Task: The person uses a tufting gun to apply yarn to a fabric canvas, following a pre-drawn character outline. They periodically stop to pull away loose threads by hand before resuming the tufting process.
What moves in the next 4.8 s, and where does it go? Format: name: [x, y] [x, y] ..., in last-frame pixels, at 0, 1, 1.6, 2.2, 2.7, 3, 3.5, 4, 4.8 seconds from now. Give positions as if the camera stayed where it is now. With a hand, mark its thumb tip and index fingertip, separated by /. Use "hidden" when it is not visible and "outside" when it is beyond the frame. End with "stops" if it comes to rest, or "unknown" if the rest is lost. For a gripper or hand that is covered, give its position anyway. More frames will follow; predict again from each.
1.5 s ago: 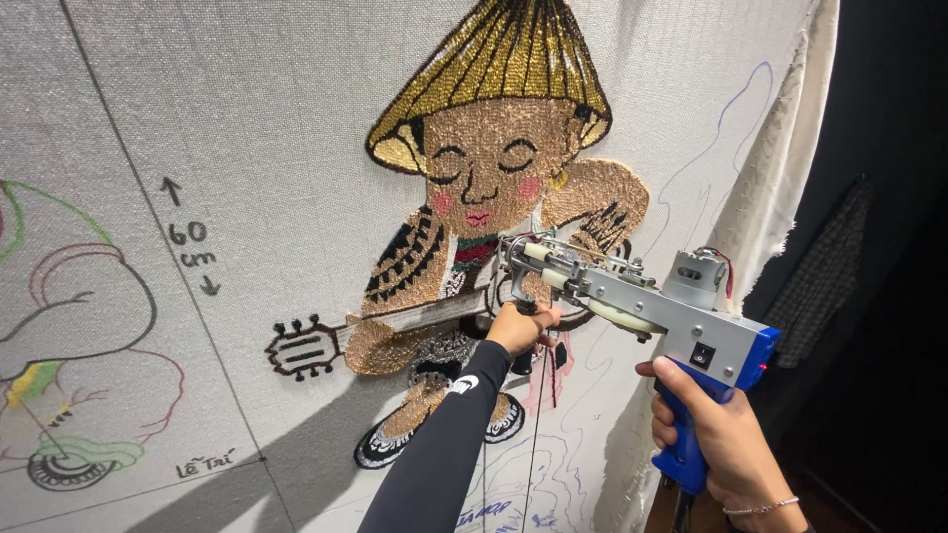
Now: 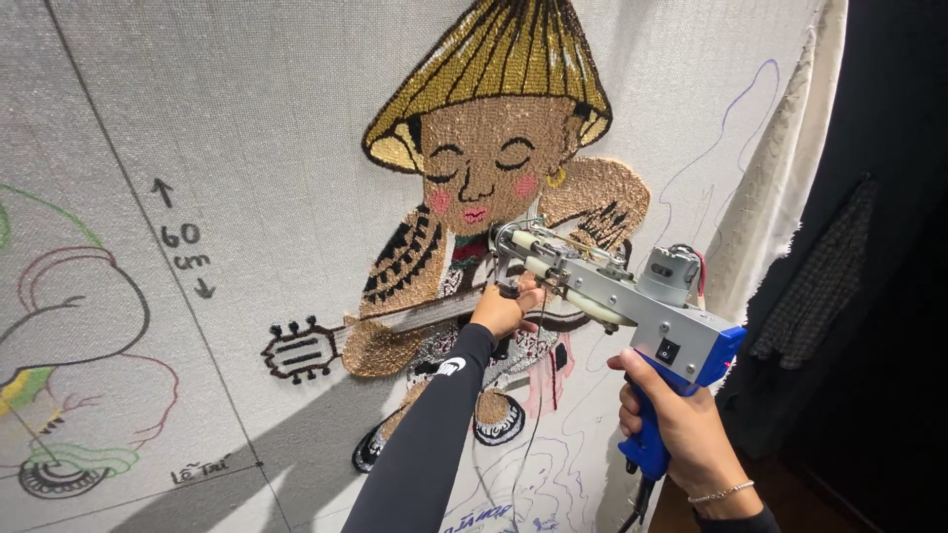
blue and silver tufting gun: [630, 308] [673, 328] [651, 316] [623, 305] [624, 303] [629, 303] [680, 318] [673, 307] [659, 302]
left hand: [540, 295]/[535, 286] [571, 312]/[568, 318] [562, 304]/[560, 310] [536, 291]/[531, 295] [538, 287]/[535, 292] [541, 287]/[539, 283] [568, 297]/[572, 301] [572, 299]/[567, 304] [565, 299]/[561, 304]
right hand: [630, 357]/[614, 371] [680, 375]/[655, 383] [656, 365]/[638, 376] [616, 356]/[618, 367] [620, 350]/[619, 366] [629, 350]/[617, 365] [687, 366]/[660, 369] [685, 354]/[656, 361] [668, 347]/[645, 358]

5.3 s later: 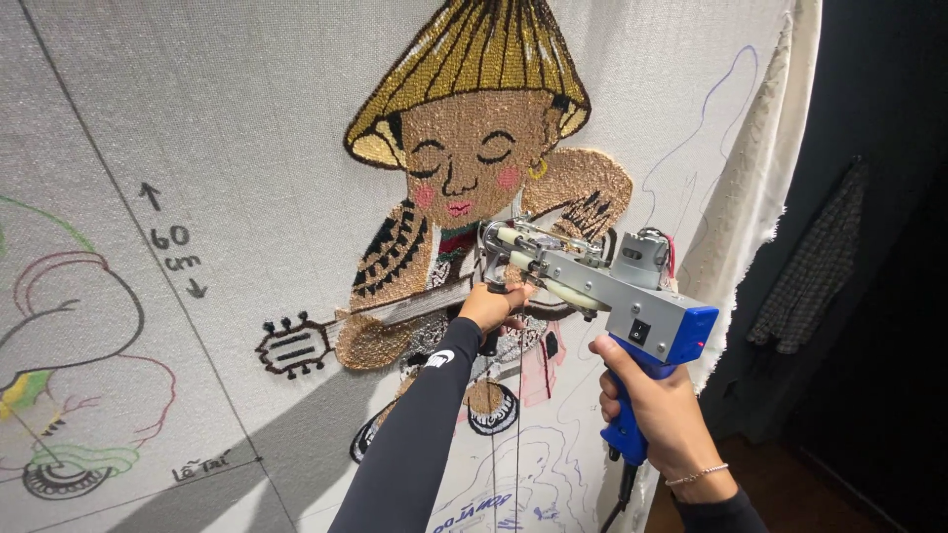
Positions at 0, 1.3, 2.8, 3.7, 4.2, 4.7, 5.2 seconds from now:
blue and silver tufting gun: [607, 296] [610, 294] [467, 401] [469, 411] [471, 422] [469, 425] [462, 429]
left hand: [530, 289]/[525, 294] [524, 282]/[524, 281] [381, 449]/[376, 458] [386, 467]/[375, 474] [387, 477]/[380, 473] [385, 487]/[378, 480] [385, 501]/[380, 499]
right hand: [601, 343]/[600, 353] [606, 338]/[593, 354] [480, 230]/[491, 237] [491, 238]/[501, 245] [491, 243]/[493, 232] [488, 263]/[491, 224] [508, 272]/[509, 225]

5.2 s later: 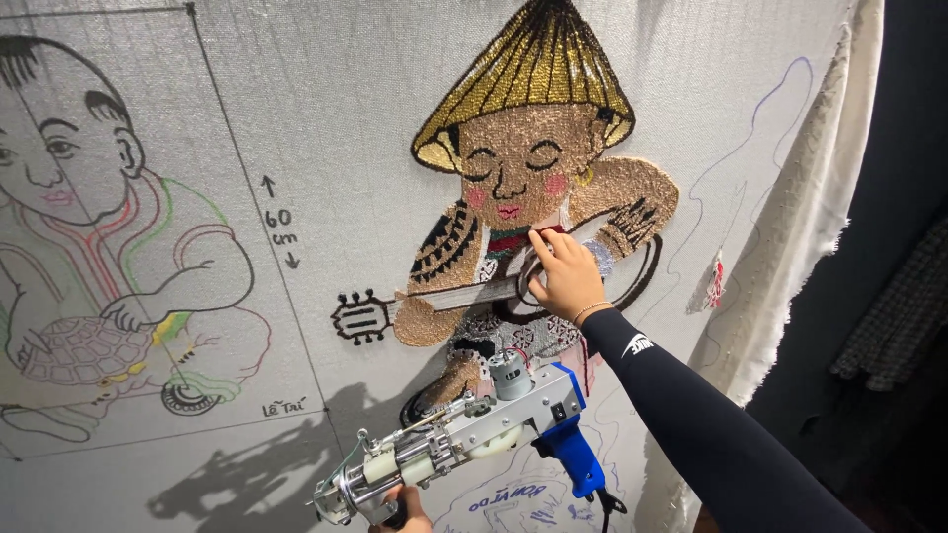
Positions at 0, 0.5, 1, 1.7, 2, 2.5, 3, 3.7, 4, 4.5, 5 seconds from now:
blue and silver tufting gun: [489, 428] [509, 440] [565, 447] [589, 444] [608, 443] [660, 424] [670, 394] [691, 306] [686, 300] [676, 295] [637, 295]
left hand: [411, 482]/[407, 480] [422, 483]/[417, 488] [472, 477]/[478, 489] [502, 476]/[472, 449] [508, 457]/[497, 448] [536, 418]/[534, 431] [558, 375]/[547, 377] [592, 298]/[577, 298] [590, 295]/[576, 297] [584, 292]/[570, 295] [563, 282]/[553, 304]
right hand: [532, 277]/[534, 232] [601, 454]/[572, 466] [617, 479]/[612, 471] [629, 486]/[630, 467] [649, 488]/[646, 467] [693, 472]/[667, 484] [696, 442]/[677, 451] [701, 342]/[690, 355] [696, 337]/[682, 353] [681, 331]/[668, 347] [634, 330]/[639, 338]

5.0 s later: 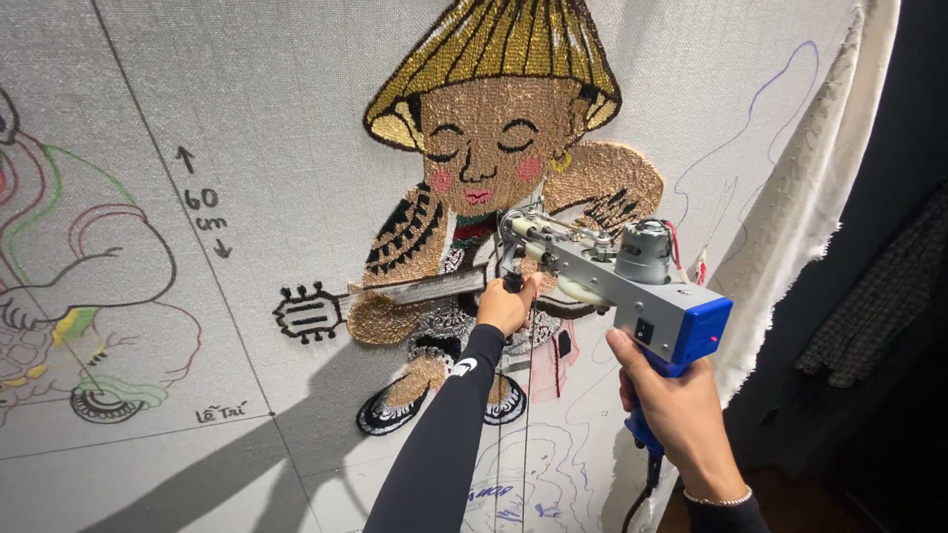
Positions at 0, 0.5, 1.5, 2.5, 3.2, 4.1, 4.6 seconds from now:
blue and silver tufting gun: [619, 293] [623, 299] [633, 295] [687, 308] [663, 294] [626, 294] [631, 292]
left hand: [540, 274]/[529, 298] [533, 277]/[511, 299] [547, 273]/[528, 287] [576, 295]/[574, 299] [565, 285]/[560, 292] [545, 272]/[535, 287] [546, 269]/[526, 285]
right hand: [615, 336]/[619, 345] [616, 341]/[611, 356] [632, 338]/[617, 349] [705, 354]/[669, 367] [669, 338]/[645, 353] [619, 335]/[616, 351] [628, 333]/[621, 351]

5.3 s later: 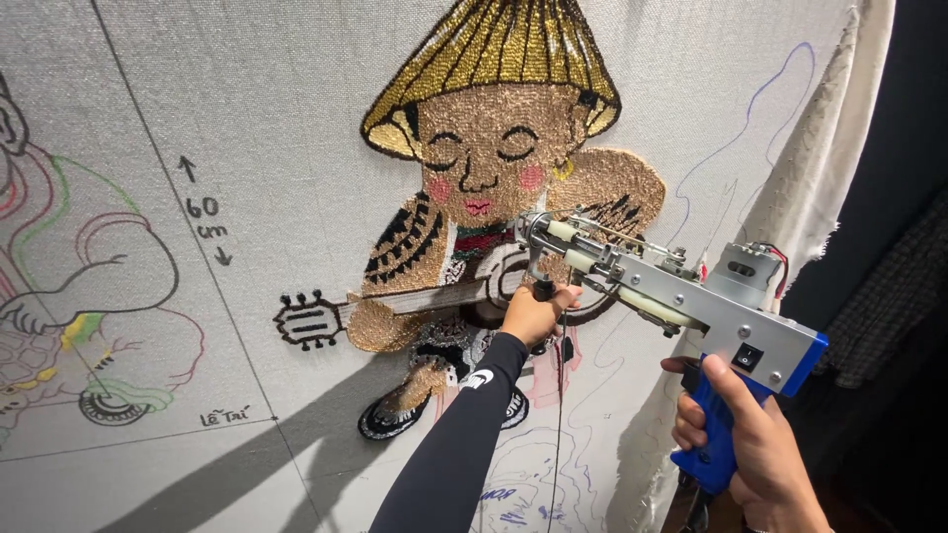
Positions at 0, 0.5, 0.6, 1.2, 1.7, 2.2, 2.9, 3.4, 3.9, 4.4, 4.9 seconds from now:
blue and silver tufting gun: [696, 311] [683, 311] [681, 308] [625, 303] [619, 300] [620, 300] [624, 302] [669, 309] [697, 318] [690, 322] [680, 318]
left hand: [574, 292]/[578, 295] [574, 301]/[568, 308] [572, 301]/[567, 309] [550, 288]/[545, 295] [538, 281]/[529, 291] [538, 279]/[525, 293] [544, 285]/[539, 282] [563, 291]/[562, 295] [546, 276]/[529, 272] [486, 225]/[480, 230] [514, 270]/[507, 273]
right hand: [710, 357]/[669, 371] [697, 354]/[661, 372] [694, 352]/[658, 371] [624, 351]/[622, 362] [609, 344]/[608, 358] [613, 343]/[607, 360] [622, 345]/[607, 356] [675, 359]/[653, 368] [711, 367]/[672, 373] [702, 372]/[669, 377] [693, 368]/[670, 379]

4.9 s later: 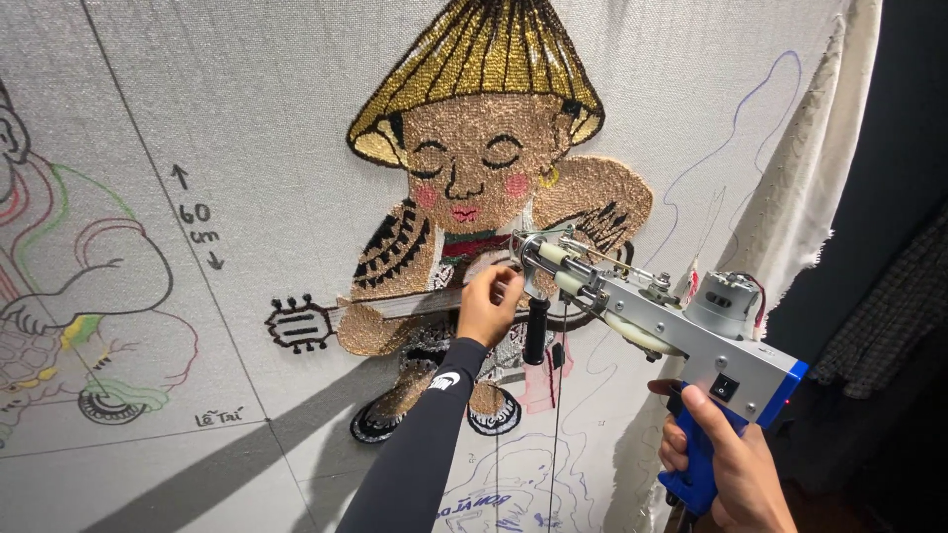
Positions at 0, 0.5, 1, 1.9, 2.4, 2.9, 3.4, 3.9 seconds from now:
blue and silver tufting gun: [678, 336] [666, 328] [664, 328] [608, 313] [611, 313] [617, 315] [675, 326] [679, 325]
left hand: [515, 282]/[509, 285] [561, 316]/[569, 319] [563, 321]/[562, 326] [538, 301]/[520, 299] [539, 297]/[523, 294] [542, 295]/[530, 288] [566, 305]/[562, 304] [571, 311]/[569, 311]
right hand: [689, 388]/[667, 398] [678, 377]/[666, 390] [672, 370]/[656, 386] [589, 359]/[595, 366] [598, 357]/[596, 372] [603, 359]/[601, 375] [678, 375]/[667, 385] [686, 374]/[669, 383]

